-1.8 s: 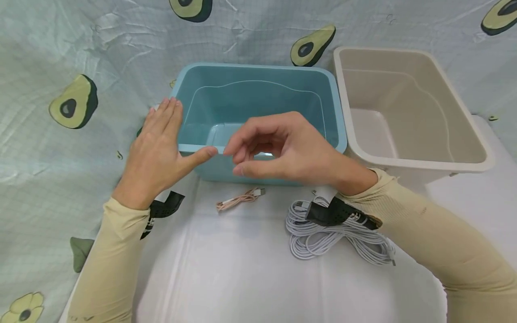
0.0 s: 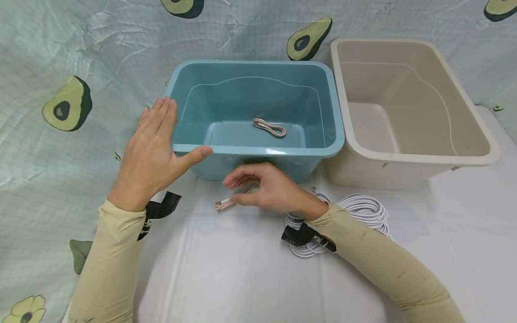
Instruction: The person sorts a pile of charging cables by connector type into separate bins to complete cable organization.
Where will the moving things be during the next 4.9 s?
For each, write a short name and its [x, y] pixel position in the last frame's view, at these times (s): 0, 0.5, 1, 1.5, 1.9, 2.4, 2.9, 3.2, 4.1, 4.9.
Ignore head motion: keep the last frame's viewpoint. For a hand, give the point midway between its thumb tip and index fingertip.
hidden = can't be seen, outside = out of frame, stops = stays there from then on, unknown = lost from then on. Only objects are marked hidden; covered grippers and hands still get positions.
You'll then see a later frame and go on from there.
small pink bundled cable: [234, 199] [234, 199] [234, 199] [237, 199] [238, 202] [237, 204] [236, 208] [236, 208] [237, 210] [241, 212]
right hand: [224, 193] [225, 198] [228, 201] [234, 202] [236, 205] [236, 205] [236, 209] [235, 208] [234, 212] [239, 217]

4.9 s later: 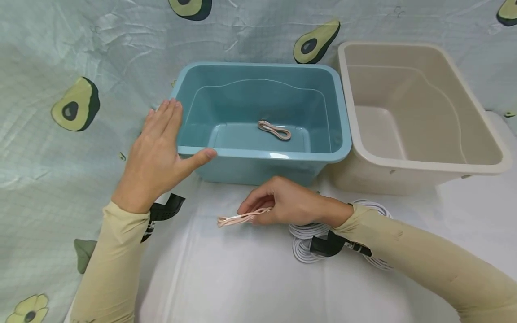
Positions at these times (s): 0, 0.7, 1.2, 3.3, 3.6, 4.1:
small pink bundled cable: [246, 216] [255, 218] [258, 212] [263, 132] [255, 105] [257, 84]
right hand: [242, 220] [251, 221] [256, 215] [282, 127] [257, 106] [257, 87]

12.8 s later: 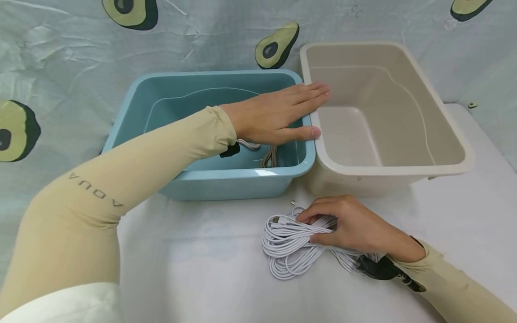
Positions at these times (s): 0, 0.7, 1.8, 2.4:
coiled white USB cable: [317, 231] [321, 228] [336, 221] [348, 208]
right hand: [300, 232] [307, 230] [331, 224] [350, 207]

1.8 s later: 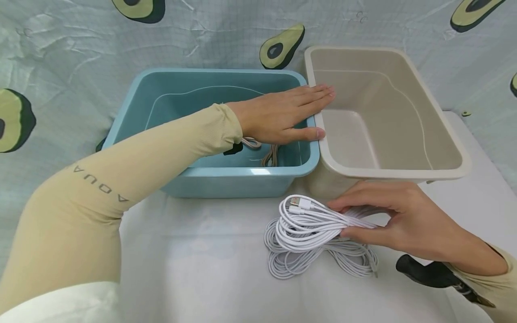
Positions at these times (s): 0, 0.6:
coiled white USB cable: [339, 221] [351, 207]
right hand: [334, 223] [353, 207]

